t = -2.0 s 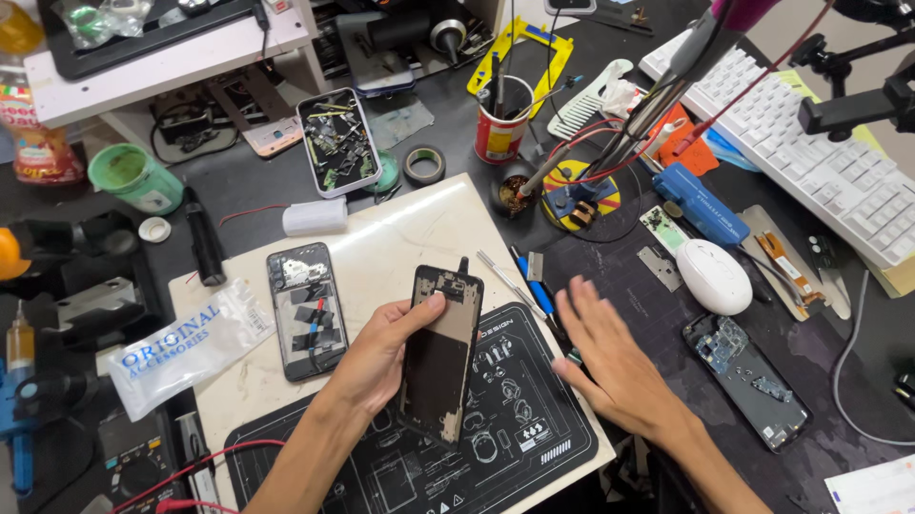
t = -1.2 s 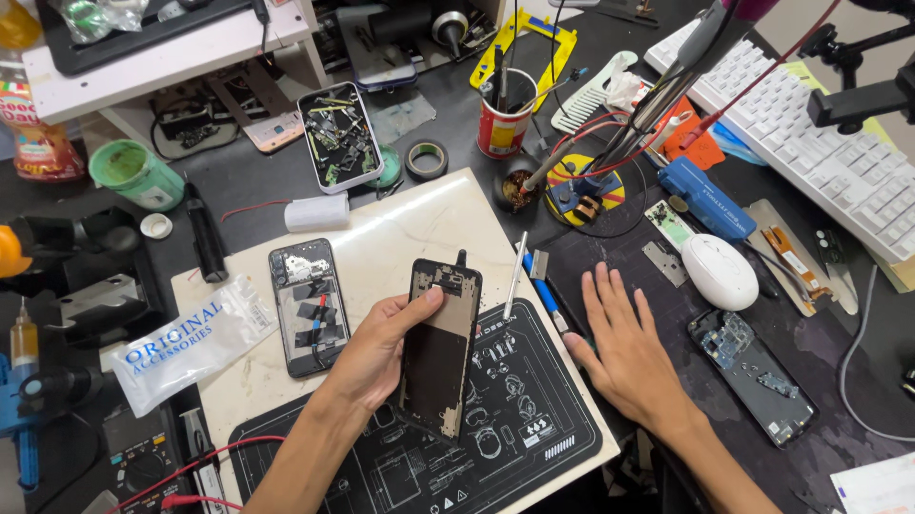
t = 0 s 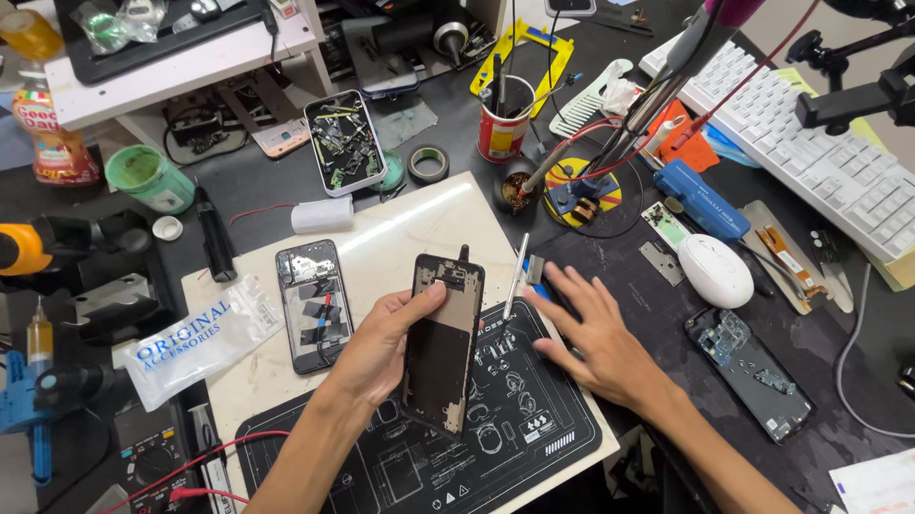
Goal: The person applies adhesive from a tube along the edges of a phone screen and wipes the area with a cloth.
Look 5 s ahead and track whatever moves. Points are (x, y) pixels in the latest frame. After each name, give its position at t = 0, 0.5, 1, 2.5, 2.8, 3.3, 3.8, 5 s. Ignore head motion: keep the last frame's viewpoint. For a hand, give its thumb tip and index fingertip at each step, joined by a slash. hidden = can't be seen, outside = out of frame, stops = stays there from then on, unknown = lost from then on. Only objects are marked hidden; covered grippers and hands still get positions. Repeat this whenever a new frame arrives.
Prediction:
black phone screen frame: (442, 344) (436, 346) (450, 339) (428, 307) (425, 310) (425, 309) (419, 307) (447, 343)
white and purple adhesive tube: hidden hidden hidden (492, 329) (492, 329) (489, 331) (487, 334) (497, 348)
thin silver craft knife: (516, 276) (537, 257) stops
left hand: (438, 290)/(463, 300) (430, 291)/(456, 303) (439, 287)/(466, 293) (401, 268)/(426, 266) (400, 271)/(422, 269) (396, 269)/(420, 271) (388, 269)/(415, 265) (432, 299)/(453, 303)
right hand: (538, 346)/(527, 290) (534, 298)/(531, 271) (495, 353)/(490, 316) (505, 331)/(502, 329) (504, 330)/(501, 328) (502, 332)/(500, 330) (501, 334)/(495, 328) (487, 362)/(486, 357)

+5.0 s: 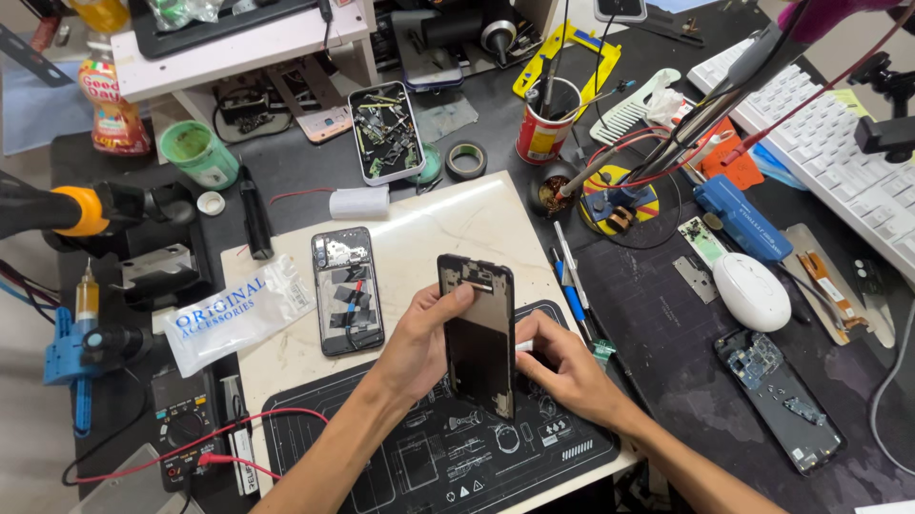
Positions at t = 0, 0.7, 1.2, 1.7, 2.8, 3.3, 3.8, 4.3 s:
right hand: (513, 358)/(511, 353) (513, 349)/(504, 325) (512, 352)/(503, 326) (510, 362)/(495, 326) (508, 359)/(495, 336) stops

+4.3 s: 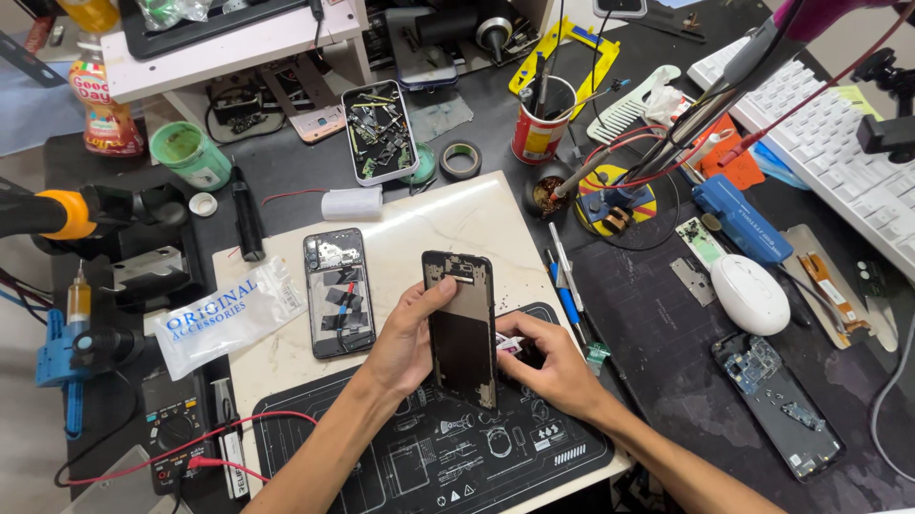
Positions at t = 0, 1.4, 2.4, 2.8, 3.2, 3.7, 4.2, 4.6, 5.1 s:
black phone screen frame: (460, 328) (460, 333) (459, 342) (453, 330) (455, 326) (456, 317) stops
left hand: (448, 282)/(469, 291) (446, 285)/(468, 291) (445, 291)/(471, 292) (438, 279)/(458, 286) (437, 274)/(461, 278) (425, 267)/(453, 270) (418, 261)/(459, 259) (432, 268)/(460, 274) (428, 266)/(454, 270)
right hand: (494, 357)/(483, 339) (494, 360)/(485, 342) (501, 347)/(493, 347) (497, 342)/(484, 337) (497, 340)/(489, 327) (498, 354)/(506, 328) (512, 339)/(522, 328) (502, 346)/(511, 332) (499, 344)/(506, 331)

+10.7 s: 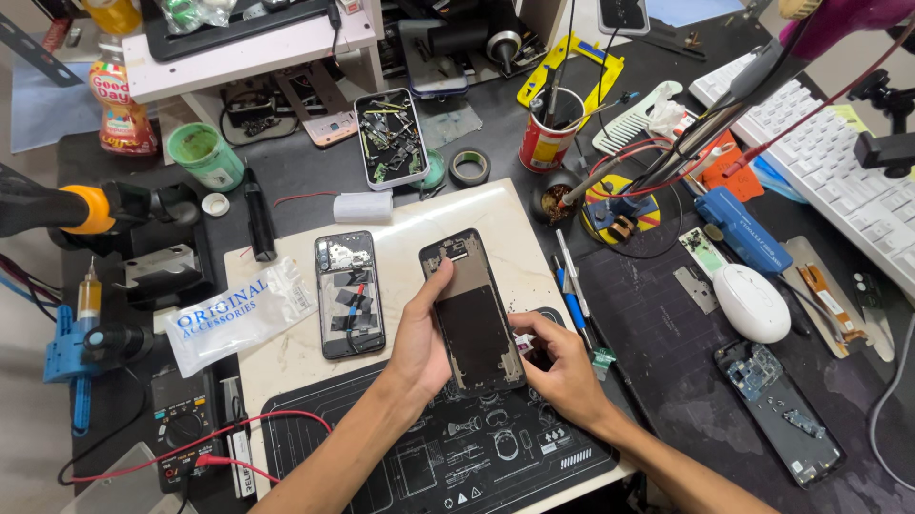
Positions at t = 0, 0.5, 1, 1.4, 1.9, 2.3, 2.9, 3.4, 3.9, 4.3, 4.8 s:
right hand: (505, 357)/(498, 323) (504, 358)/(496, 325) (505, 356)/(498, 326) (504, 357)/(497, 326) (507, 347)/(495, 366) (506, 345)/(492, 348) (510, 346)/(499, 333) (510, 352)/(495, 335) (507, 352)/(494, 336) (507, 354)/(495, 336) (508, 354)/(497, 352)

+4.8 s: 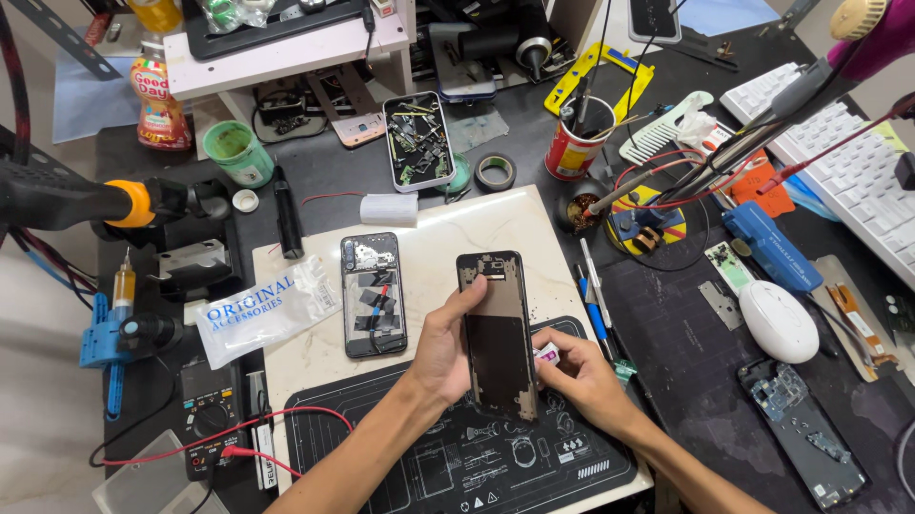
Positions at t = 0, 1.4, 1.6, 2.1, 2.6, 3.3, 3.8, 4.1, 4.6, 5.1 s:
black phone screen frame: (496, 336) (490, 324) (470, 308) (475, 316) (481, 308) (487, 316) (519, 334) (514, 347) (509, 364) (516, 371)
white and purple adhesive tube: (545, 357) hidden (552, 323) (594, 308) (607, 297) (613, 305) (617, 301) (568, 311) (519, 344) (529, 344)
left hand: (479, 279)/(500, 284) (454, 274)/(487, 280) (433, 267)/(465, 266) (451, 269)/(467, 260) (451, 248)/(510, 271) (462, 277)/(465, 241) (512, 364)/(506, 283) (508, 391)/(503, 305) (502, 404)/(507, 314) (507, 415)/(510, 316)
right hand: (532, 363)/(521, 360) (552, 375)/(540, 336) (556, 338)/(559, 312) (607, 300)/(595, 307) (623, 294)/(604, 300) (630, 307)/(612, 307) (646, 299)/(608, 307) (575, 326)/(560, 316) (522, 368)/(511, 333) (527, 363)/(509, 331)

